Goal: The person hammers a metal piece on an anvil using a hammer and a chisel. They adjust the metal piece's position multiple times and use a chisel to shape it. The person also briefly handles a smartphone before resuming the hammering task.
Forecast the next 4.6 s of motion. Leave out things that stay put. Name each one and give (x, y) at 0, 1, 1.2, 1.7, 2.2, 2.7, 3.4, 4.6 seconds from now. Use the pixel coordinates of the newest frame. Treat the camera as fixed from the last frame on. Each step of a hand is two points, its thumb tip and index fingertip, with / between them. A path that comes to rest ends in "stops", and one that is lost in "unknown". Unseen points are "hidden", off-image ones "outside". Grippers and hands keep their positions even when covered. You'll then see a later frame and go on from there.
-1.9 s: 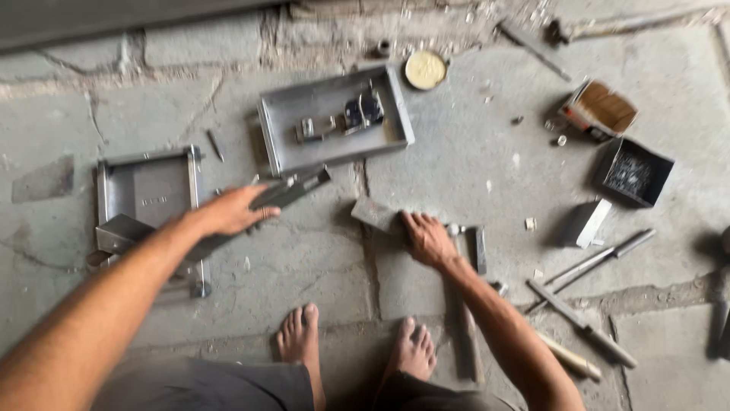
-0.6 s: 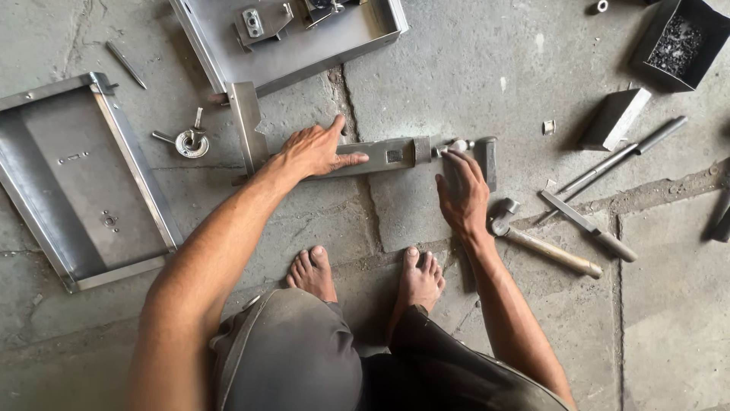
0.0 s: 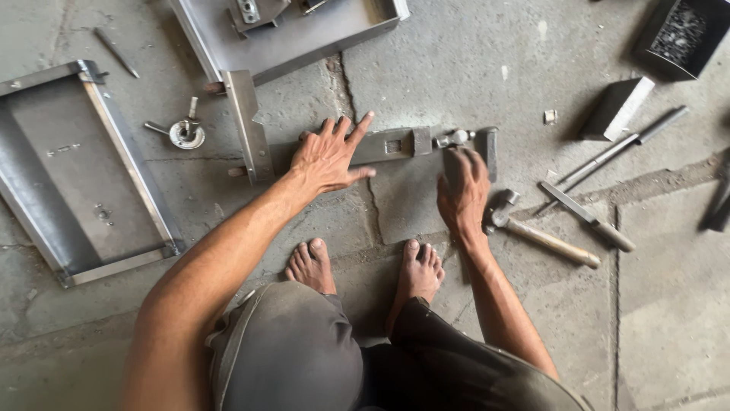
long T-shaped sheet metal piece: (331, 152) (329, 168) (335, 162) (347, 161) (327, 159) (336, 174) (342, 175) (342, 175)
short steel chisel: (490, 154) (488, 179) (484, 187) (495, 198) (477, 226) (487, 251) (438, 174) (372, 134)
ball-peen hammer with dark handle: (463, 200) (463, 200) (463, 200) (463, 200) (463, 200) (463, 200) (463, 200) (503, 198)
left hand: (368, 165)/(368, 114) (336, 187)/(355, 138) (340, 183)/(362, 131) (346, 174)/(370, 134) (343, 176)/(360, 135) (348, 188)/(364, 157) (380, 196)/(390, 154) (384, 145)/(381, 134)
right hand: (443, 177)/(455, 149) (477, 177)/(490, 169) (471, 186)/(484, 176) (484, 191)/(492, 186) (474, 225)/(487, 225) (481, 248)/(498, 244) (433, 184)/(443, 166) (485, 239)/(502, 216)

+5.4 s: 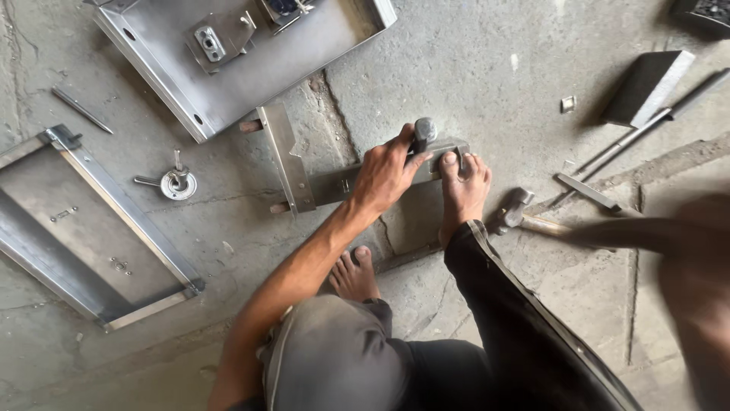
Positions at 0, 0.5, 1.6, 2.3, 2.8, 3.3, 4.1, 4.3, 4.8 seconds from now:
short steel chisel: (422, 136) (386, 132) (426, 116) (429, 119) (430, 116) (427, 111) (447, 115) stops
ball-peen hammer with dark handle: (656, 234) (570, 159) (531, 160) (526, 167) (524, 161) (520, 154) (526, 163) (521, 156) (518, 155)
left hand: (426, 150)/(418, 132) (401, 139)/(394, 124) (442, 135)/(424, 127) (438, 136)/(434, 100) (441, 133)/(435, 97) (444, 130)/(427, 118) (459, 131)/(445, 113) (455, 130)/(444, 107) (454, 134)/(439, 126)
right hand: (455, 173)/(462, 147) (554, 209)/(572, 165) (564, 238)/(580, 188) (550, 241)/(569, 192) (549, 237)/(570, 187) (551, 235)/(573, 184) (553, 236)/(574, 182) (554, 238)/(579, 182) (555, 229)/(575, 175)

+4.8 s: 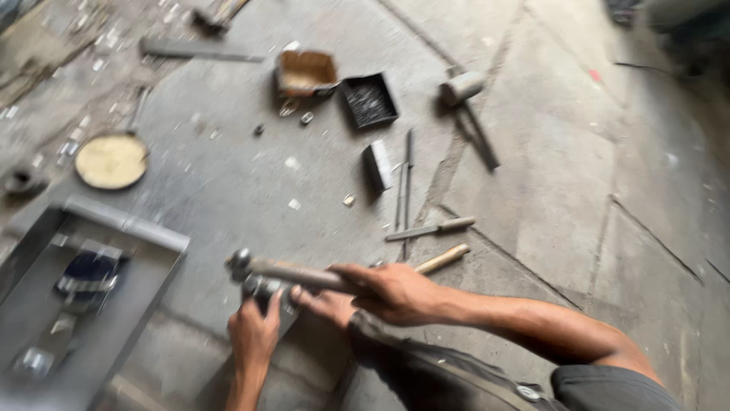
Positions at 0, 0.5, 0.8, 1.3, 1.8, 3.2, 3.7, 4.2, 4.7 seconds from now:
short steel chisel: (261, 289) (235, 332) (236, 333) (242, 330) (265, 314) (258, 321) (223, 350) (241, 344) (211, 344)
ball-peen hammer with dark handle: (308, 277) (341, 278) (337, 276) (340, 281) (428, 243) (343, 295) (346, 299) (327, 295) (333, 268)
left hand: (277, 294)/(265, 297) (246, 329)/(241, 324) (252, 329)/(244, 322) (257, 326)/(248, 324) (269, 322)/(252, 314) (264, 328)/(248, 324) (240, 349)/(229, 344) (248, 347)/(244, 332) (220, 347)/(216, 330)
right hand: (363, 302)/(338, 263) (368, 311)/(353, 271) (365, 311)/(348, 269) (368, 314)/(350, 273) (353, 329)/(333, 303) (376, 319)/(362, 289) (366, 334)/(356, 295) (364, 314)/(353, 293) (333, 285)/(324, 274)

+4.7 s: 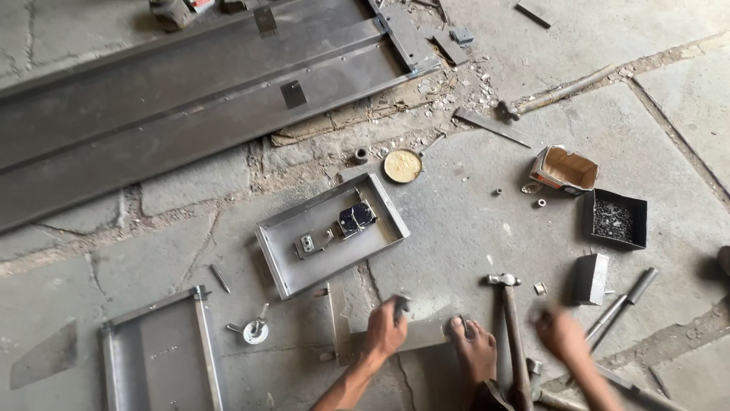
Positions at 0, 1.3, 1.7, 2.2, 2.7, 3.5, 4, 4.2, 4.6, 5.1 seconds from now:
long T-shaped sheet metal piece: (394, 339) (392, 344) (392, 342) (390, 347) (394, 350) (414, 345) (434, 343) (434, 338) (415, 341) (391, 356)
short steel chisel: (400, 307) (436, 338) (437, 344) (433, 351) stops
left hand: (405, 313)/(408, 301) (418, 340)/(426, 311) (416, 341)/(426, 310) (418, 334)/(424, 308) (416, 334)/(419, 310) (415, 334)/(423, 311) (418, 326)/(427, 304) (417, 326)/(424, 303) (416, 336)/(425, 310) (415, 343)/(421, 317)
right hand: (503, 345)/(499, 329) (647, 251)/(690, 229) (684, 248)/outside (642, 347)/(677, 316) (556, 370)/(556, 340) (514, 384)/(511, 361) (462, 358)/(461, 320) (462, 344)/(460, 312) (510, 352)/(519, 329) (514, 406)/(523, 367)

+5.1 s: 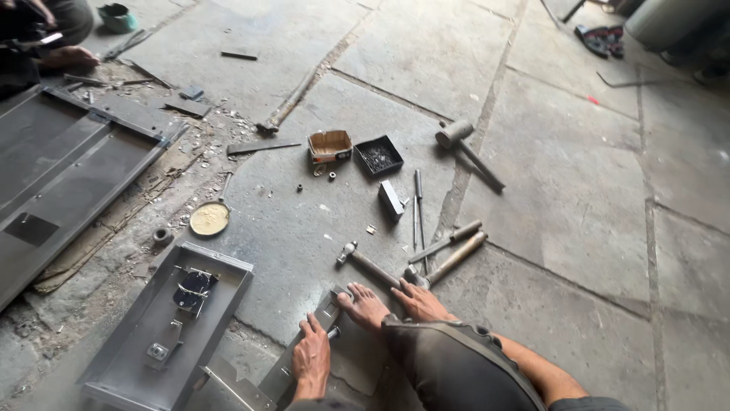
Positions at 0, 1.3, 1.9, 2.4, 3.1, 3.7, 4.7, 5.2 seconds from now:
short steel chisel: (331, 335) (301, 314) (303, 309) (321, 313) (300, 318) (305, 311) (331, 325) (302, 316)
ball-peen hammer with dark handle: (375, 269) (404, 277) (416, 283) (398, 300) (406, 268) (406, 285) (410, 301) (419, 278)
left hand: (313, 334)/(305, 311) (309, 316)/(308, 306) (314, 313)/(310, 305) (326, 318)/(320, 305) (312, 318)/(310, 313) (315, 315)/(308, 306) (319, 326)/(316, 313) (311, 316)/(309, 310)
right hand: (407, 318)/(395, 287) (416, 317)/(412, 293) (432, 317)/(423, 289) (420, 317)/(410, 294) (413, 305)/(410, 299) (422, 317)/(430, 316) (437, 310)/(439, 309) (432, 313)/(442, 315)

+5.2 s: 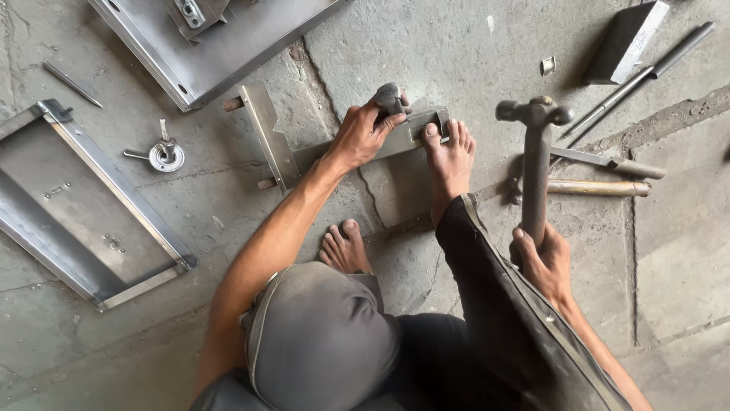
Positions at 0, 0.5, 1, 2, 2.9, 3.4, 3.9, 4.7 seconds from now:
short steel chisel: (392, 103) (404, 117) (380, 100) (377, 112) (380, 86) (423, 109) (366, 101) (374, 185)
ball-peen hammer with dark handle: (535, 180) (647, 287) (531, 155) (495, 178) (511, 155) (653, 264) (516, 162) (503, 190)
left hand: (404, 116)/(406, 105) (407, 127)/(410, 110) (395, 115)/(393, 102) (392, 114)/(393, 99) (398, 98)/(388, 84) (417, 118)/(416, 95) (382, 116)/(380, 113) (388, 115)/(402, 112)
right hand: (516, 231)/(518, 236) (525, 232)/(531, 237) (515, 220)/(518, 221) (499, 225)/(511, 220) (505, 219)/(514, 216) (556, 238)/(558, 239) (504, 217)/(510, 218) (486, 235)/(498, 226)

